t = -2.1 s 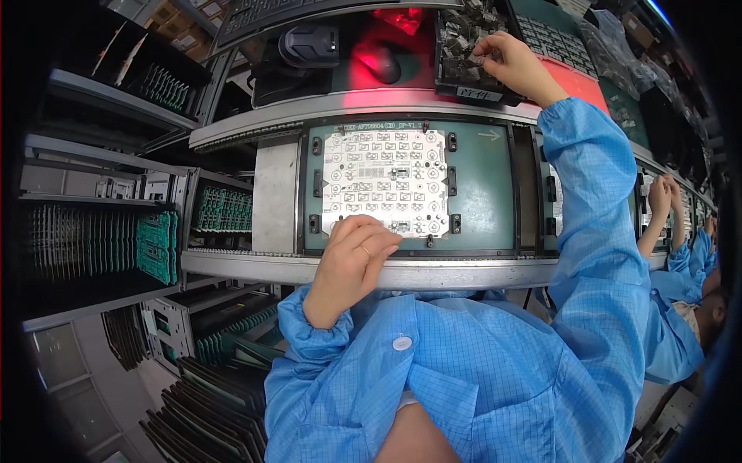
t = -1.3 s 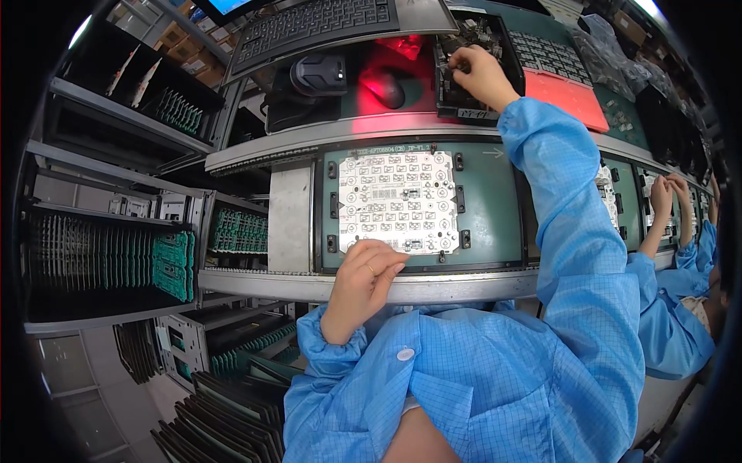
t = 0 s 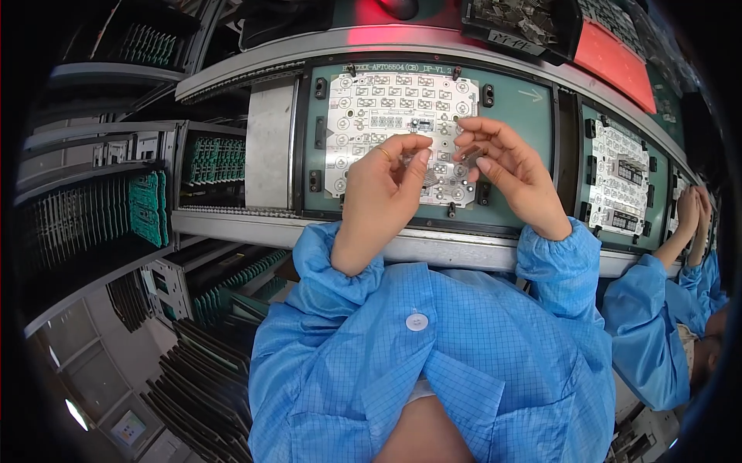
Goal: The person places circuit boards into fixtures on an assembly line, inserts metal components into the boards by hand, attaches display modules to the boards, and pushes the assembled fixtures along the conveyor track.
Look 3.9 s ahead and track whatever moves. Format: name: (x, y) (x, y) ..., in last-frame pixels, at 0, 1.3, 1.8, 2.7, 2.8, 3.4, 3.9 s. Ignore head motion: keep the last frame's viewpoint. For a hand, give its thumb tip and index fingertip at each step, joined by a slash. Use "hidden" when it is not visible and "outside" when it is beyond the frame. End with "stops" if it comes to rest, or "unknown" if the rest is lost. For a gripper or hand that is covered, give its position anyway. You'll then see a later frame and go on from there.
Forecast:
left hand: (423, 160)/(425, 144) (434, 163)/(442, 146) (430, 157)/(440, 143) (431, 157)/(437, 143) (431, 156)/(437, 143) (430, 156)/(438, 145) (447, 162)/(457, 152)
right hand: (476, 160)/(462, 122) (467, 176)/(471, 160) (468, 168)/(466, 152) (464, 171)/(460, 153) (464, 170)/(461, 152) (467, 170)/(459, 152) (470, 168)/(471, 153)

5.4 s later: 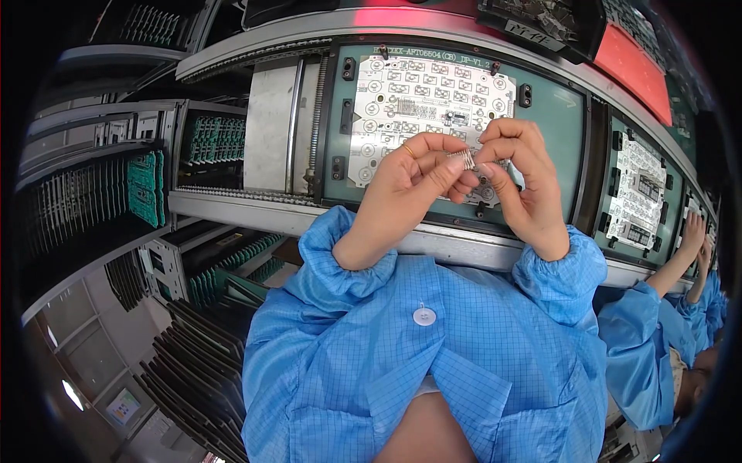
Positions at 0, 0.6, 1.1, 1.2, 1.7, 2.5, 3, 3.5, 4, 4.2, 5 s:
small metal spring clip: hidden hidden hidden hidden hidden (455, 147) (454, 147) (467, 146) (471, 162) (460, 164) (424, 114)
small metal spring clip: hidden hidden hidden hidden hidden (495, 152) (491, 165) (495, 161) (498, 158) (496, 161) (568, 150)
left hand: (458, 161)/(464, 146) (471, 179)/(478, 167) (476, 179)/(474, 175) (473, 174)/(470, 172) (461, 159)/(462, 162) (460, 156)/(454, 161) (456, 153)/(451, 158) (464, 155)/(461, 143) (484, 185)/(479, 145) (472, 183)/(467, 152) (426, 124)/(433, 102)
right hand: (484, 168)/(483, 159) (495, 158)/(491, 151) (503, 152)/(484, 127) (507, 150)/(487, 124) (500, 155)/(485, 145) (489, 167)/(511, 140) (487, 172)/(506, 165) (493, 175)/(519, 163) (495, 176)/(523, 142) (492, 175)/(521, 149) (566, 164)/(582, 138)

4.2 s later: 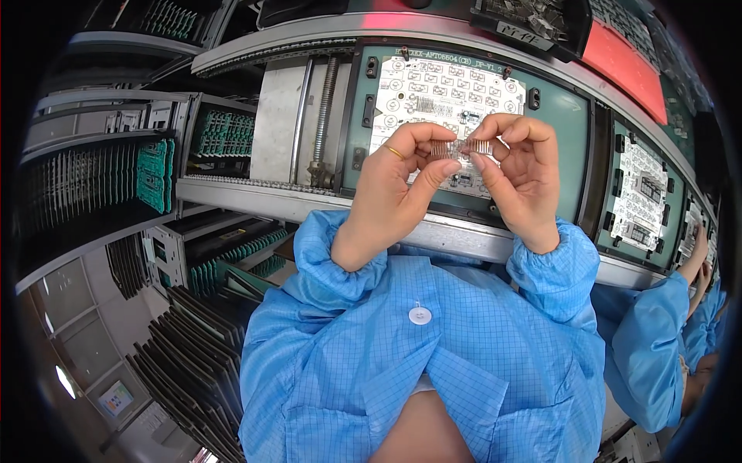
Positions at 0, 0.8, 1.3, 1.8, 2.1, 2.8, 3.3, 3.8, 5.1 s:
small metal spring clip: (443, 149) (416, 98) (450, 81) (455, 81) (455, 91) stops
small metal spring clip: (479, 147) (555, 141) (552, 137) (556, 138) (520, 127) (477, 95) stops
small metal spring clip: hidden hidden hidden hidden hidden hidden (394, 83) (440, 83) hidden
left hand: (455, 167)/(450, 138) (412, 114)/(419, 93) (441, 93)/(447, 83) (441, 95)/(447, 82) (432, 115)/(430, 95) (392, 81)/(404, 71) (398, 89)/(403, 75) (437, 92)/(437, 76) (474, 151)/(482, 134)
right hand: (475, 161)/(500, 132) (553, 152)/(567, 125) (554, 144)/(572, 125) (555, 147)/(572, 125) (524, 134)/(535, 103) (475, 98)/(462, 68) (474, 79)/(460, 53) (490, 75)/(486, 41) (504, 101)/(489, 70)

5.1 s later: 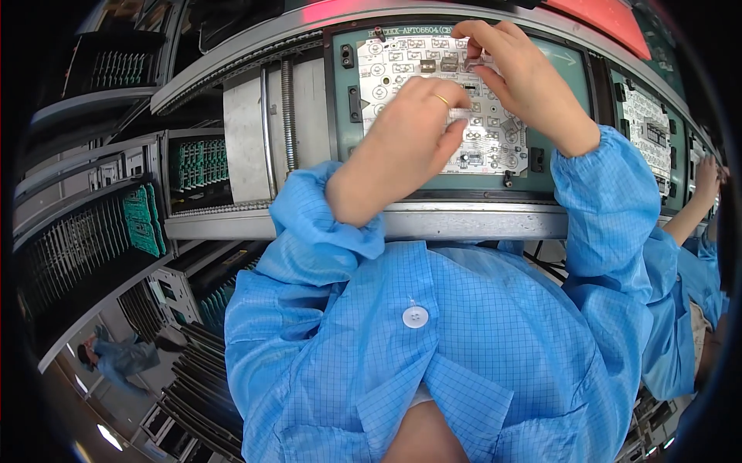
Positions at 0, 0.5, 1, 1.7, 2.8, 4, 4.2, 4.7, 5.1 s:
small metal spring clip: (473, 63) (469, 64) (470, 64) (436, 68) (498, 77) stops
small metal spring clip: hidden hidden hidden hidden (540, 125) (535, 87) (512, 77) (503, 77) (522, 81)
small metal spring clip: hidden (410, 104) (409, 102) (397, 108) (439, 123) hidden hidden hidden (475, 140)
small metal spring clip: hidden hidden hidden hidden hidden hidden hidden (482, 124) (427, 113)
left hand: (459, 127)/(465, 107) (410, 116)/(416, 95) (409, 111)/(410, 92) (400, 115)/(402, 94) (437, 129)/(447, 110) (480, 158)/(489, 135) (490, 162)/(496, 140) (486, 140)/(490, 116) (437, 120)/(450, 98)
right hand: (483, 64)/(458, 32) (478, 69)/(453, 37) (472, 65)/(453, 31) (450, 74)/(429, 48) (542, 137)/(534, 113) (546, 95)/(540, 75) (518, 88)/(511, 64) (511, 86)/(505, 63) (536, 148)/(528, 127)

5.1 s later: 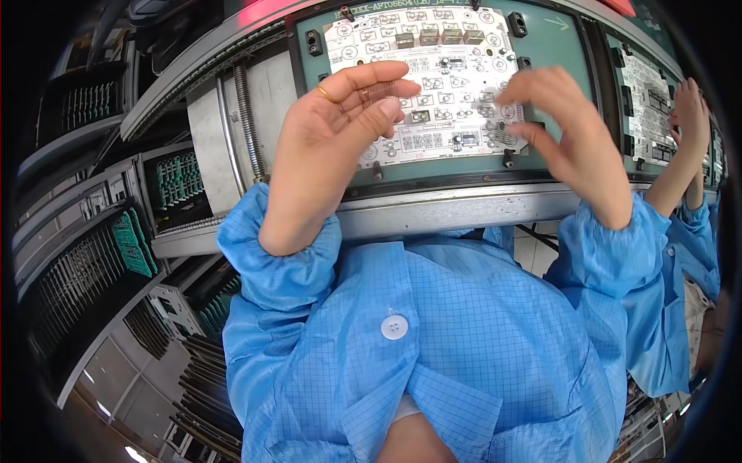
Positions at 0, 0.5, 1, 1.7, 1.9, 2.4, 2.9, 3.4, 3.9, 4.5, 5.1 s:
small metal spring clip: (377, 93) (440, 108) (444, 105) hidden hidden hidden (478, 120) stops
small metal spring clip: hidden (512, 124) (533, 114) (539, 110) (525, 112) (496, 113) (501, 119) stops
left hand: (388, 99)/(404, 70) (447, 117)/(458, 90) (441, 109)/(470, 83) (450, 121)/(487, 77) (457, 123)/(494, 75) (460, 127)/(478, 83) (395, 118)/(401, 78) (295, 134)/(291, 113) (321, 48)/(324, 28) (356, 38)/(358, 11) (301, 157)/(304, 142)
right hand: (524, 118)/(511, 93) (534, 138)/(518, 114) (550, 123)/(535, 98) (555, 117)/(544, 91) (536, 123)/(528, 92) (503, 124)/(484, 74) (524, 114)/(512, 60) outside outside outside outside

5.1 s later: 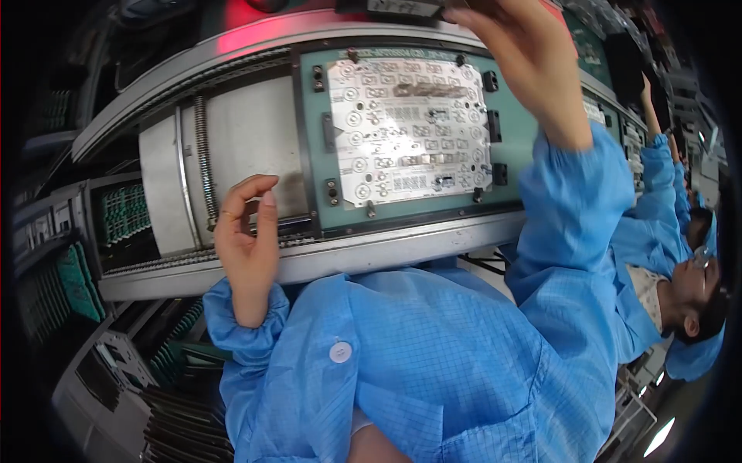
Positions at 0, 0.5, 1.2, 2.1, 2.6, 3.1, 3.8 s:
left hand: (268, 196)/(271, 181) (261, 197)/(266, 182) (252, 196)/(258, 182) outside outside outside outside
right hand: (460, 23)/(456, 12) (482, 168)/(475, 144) (474, 167)/(469, 147) outside outside outside outside

